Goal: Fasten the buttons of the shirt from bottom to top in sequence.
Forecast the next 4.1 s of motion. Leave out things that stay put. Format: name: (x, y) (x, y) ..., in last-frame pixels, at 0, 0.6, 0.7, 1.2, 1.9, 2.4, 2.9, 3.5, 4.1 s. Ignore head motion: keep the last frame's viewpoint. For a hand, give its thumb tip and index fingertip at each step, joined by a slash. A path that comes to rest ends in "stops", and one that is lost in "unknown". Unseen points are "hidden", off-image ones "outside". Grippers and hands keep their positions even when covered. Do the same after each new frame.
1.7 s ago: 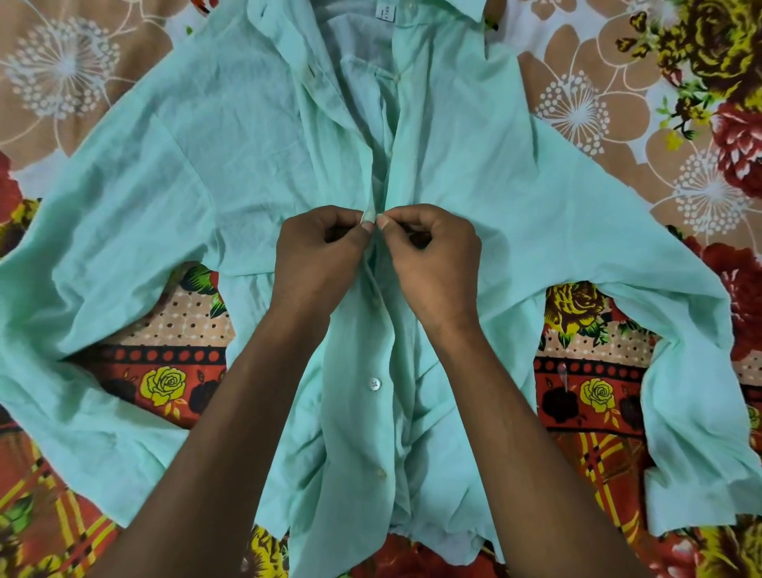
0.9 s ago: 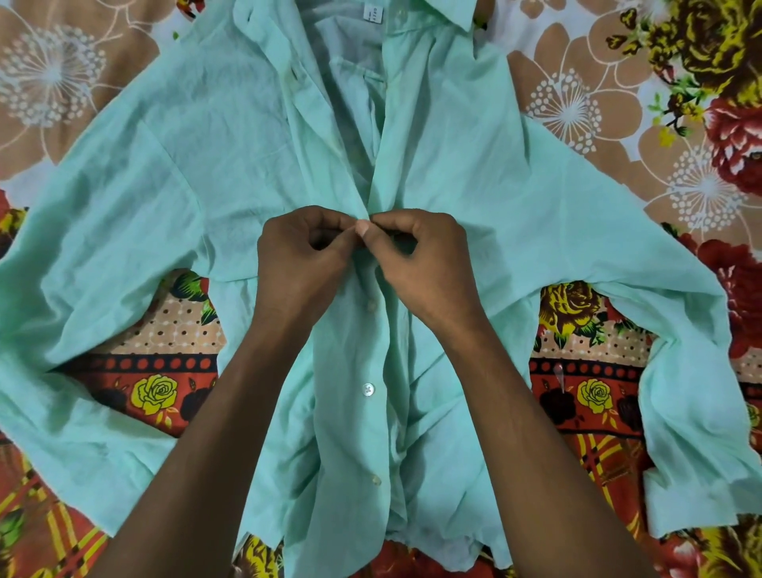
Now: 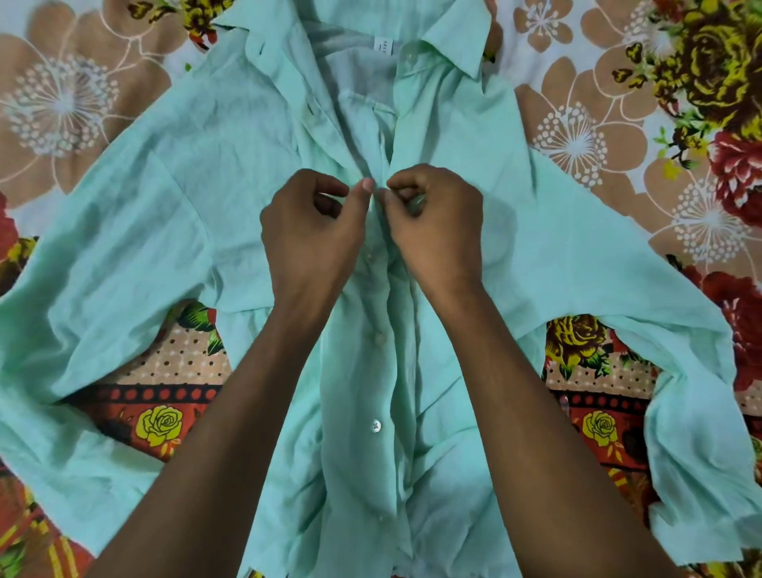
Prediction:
left hand: (366, 173)/(348, 192) (361, 177)/(352, 188) (373, 173)/(363, 184) (358, 189)/(368, 188) (366, 185)/(367, 189) (363, 177)/(368, 180) (342, 107)/(338, 149) (345, 90)/(339, 127) (358, 102)/(365, 119)
right hand: (389, 188)/(390, 188) (390, 172)/(386, 173) (387, 166)/(384, 169) (387, 172)/(382, 176) (384, 168)/(380, 181) (390, 164)/(383, 182) (393, 103)/(397, 113) (406, 118)/(420, 121) (375, 104)/(368, 95)

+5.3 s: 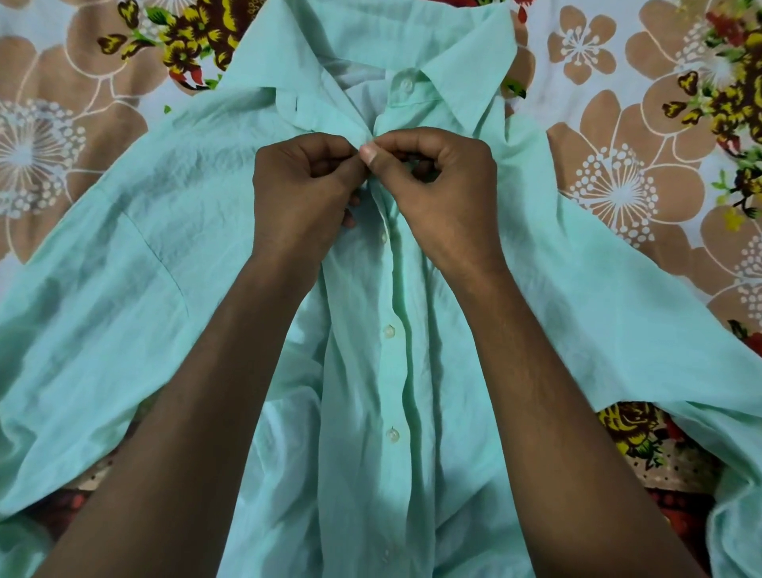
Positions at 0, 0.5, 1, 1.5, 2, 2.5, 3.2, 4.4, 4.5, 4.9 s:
mint green button-up shirt: (389, 398) (390, 399) (390, 399) (391, 399) (392, 397) (377, 407) (284, 519) (337, 567) (337, 564) outside
left hand: (364, 162)/(365, 169) (369, 166)/(372, 163) (366, 165)/(370, 167) (371, 165)/(371, 169) (370, 166)/(372, 169) (175, 320)/(155, 280) outside outside outside outside
right hand: (375, 147)/(377, 145) (393, 146)/(383, 154) (389, 151)/(382, 152) (391, 152)/(386, 155) (394, 154)/(392, 152) (201, 305)/(188, 270) outside/(98, 554) outside outside outside

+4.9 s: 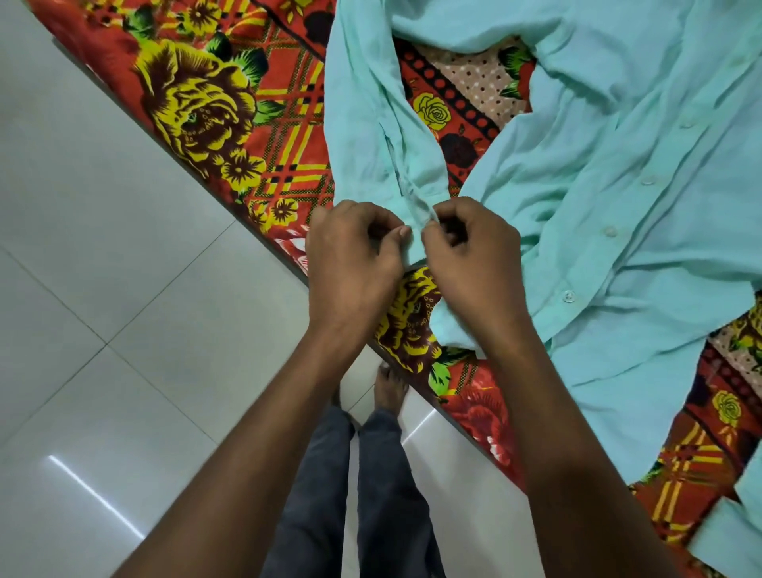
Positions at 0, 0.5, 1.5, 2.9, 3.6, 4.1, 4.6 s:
mint green button-up shirt: (667, 149) (665, 150) (662, 153) (665, 151) (670, 151) (658, 175) (658, 175)
left hand: (403, 224)/(403, 230) (403, 222)/(405, 224) (411, 220)/(412, 223) (407, 225)/(387, 213) (405, 230)/(403, 222) (596, 263)/(600, 235) (755, 471)/(761, 446)
right hand: (432, 223)/(426, 226) (421, 233)/(424, 211) (431, 222)/(426, 222) (425, 228)/(424, 226) (420, 213)/(428, 221) (606, 264)/(608, 245) (761, 493)/outside

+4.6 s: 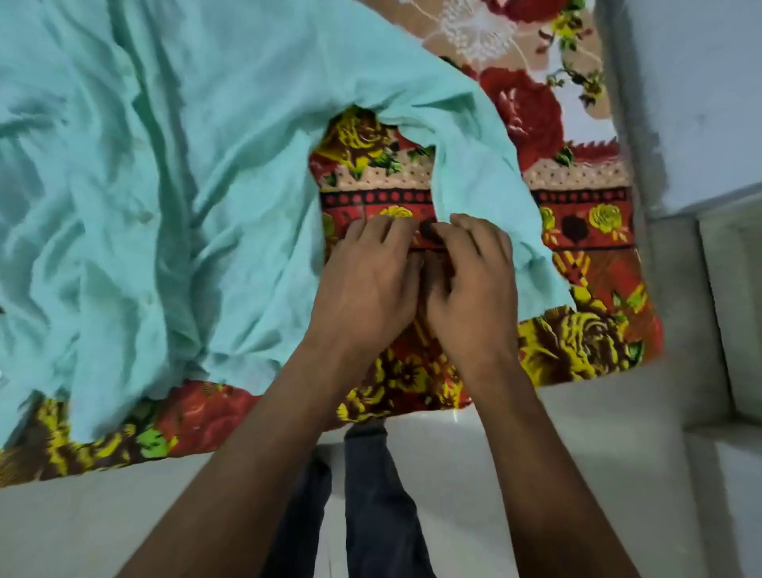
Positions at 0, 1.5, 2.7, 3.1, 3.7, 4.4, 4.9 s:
mint green button-up shirt: (149, 125) (242, 180) (239, 183) (232, 187) (234, 188) (234, 191) (226, 190)
left hand: (409, 257)/(408, 231) (487, 268)/(481, 258) (492, 263)/(483, 282) (473, 269)/(489, 272) (503, 286)/(508, 280) (511, 281)/(507, 276) (502, 284)/(507, 284)
right hand: (441, 260)/(441, 227) (567, 275)/(567, 262) (528, 301)/(518, 284) (513, 287)/(511, 285) (529, 292)/(528, 287) (538, 289)/(522, 280) (529, 289)/(524, 289)

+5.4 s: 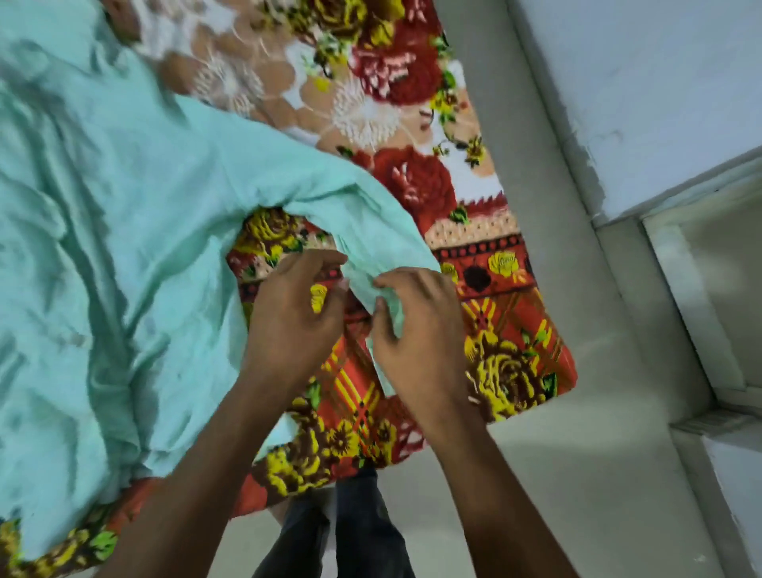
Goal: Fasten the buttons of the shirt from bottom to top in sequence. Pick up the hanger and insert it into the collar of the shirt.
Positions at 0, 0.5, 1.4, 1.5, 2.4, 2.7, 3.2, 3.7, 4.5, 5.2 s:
mint green button-up shirt: (95, 274) (95, 274) (95, 274) (95, 274) (95, 274) (95, 274) (95, 274) (125, 257) (97, 248) (79, 244)
black plastic hanger: hidden outside outside outside outside outside outside (67, 11) (25, 17) outside
left hand: (340, 283)/(343, 261) (77, 227)/(40, 203) outside outside outside outside outside outside outside outside
right hand: (383, 300)/(380, 280) (105, 213)/(92, 188) (4, 124)/(22, 125) outside outside outside outside (104, 47)/outside (69, 10)/outside (33, 56)/outside

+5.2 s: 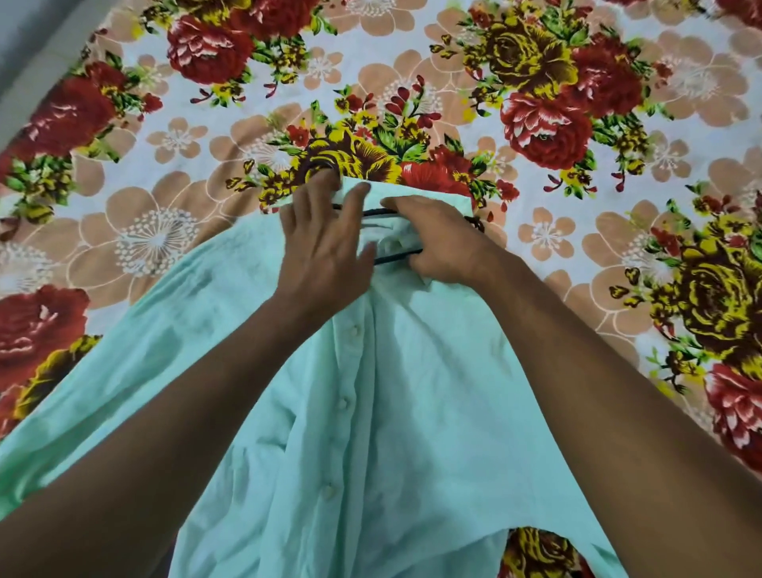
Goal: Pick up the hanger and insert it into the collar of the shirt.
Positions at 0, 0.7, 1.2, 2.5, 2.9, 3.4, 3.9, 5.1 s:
mint green button-up shirt: (351, 447) (355, 449) (356, 444) (359, 447) (359, 454) (359, 457) (340, 484) hidden
black plastic hanger: (319, 232) (325, 231) (319, 216) (353, 226) (355, 222) (358, 214) (372, 44) hidden
left hand: (368, 244)/(353, 188) (381, 219)/(370, 202) (334, 206)/(360, 186) (357, 191)/(379, 176) (318, 233)/(310, 196) (290, 230)/(291, 189) (133, 45)/(158, 21) unknown
right hand: (414, 257)/(387, 200) (420, 251)/(445, 250) (510, 253)/(518, 244) (426, 216)/(435, 225) (357, 208)/(376, 190) (376, 186)/(376, 186) (401, 17)/outside unknown

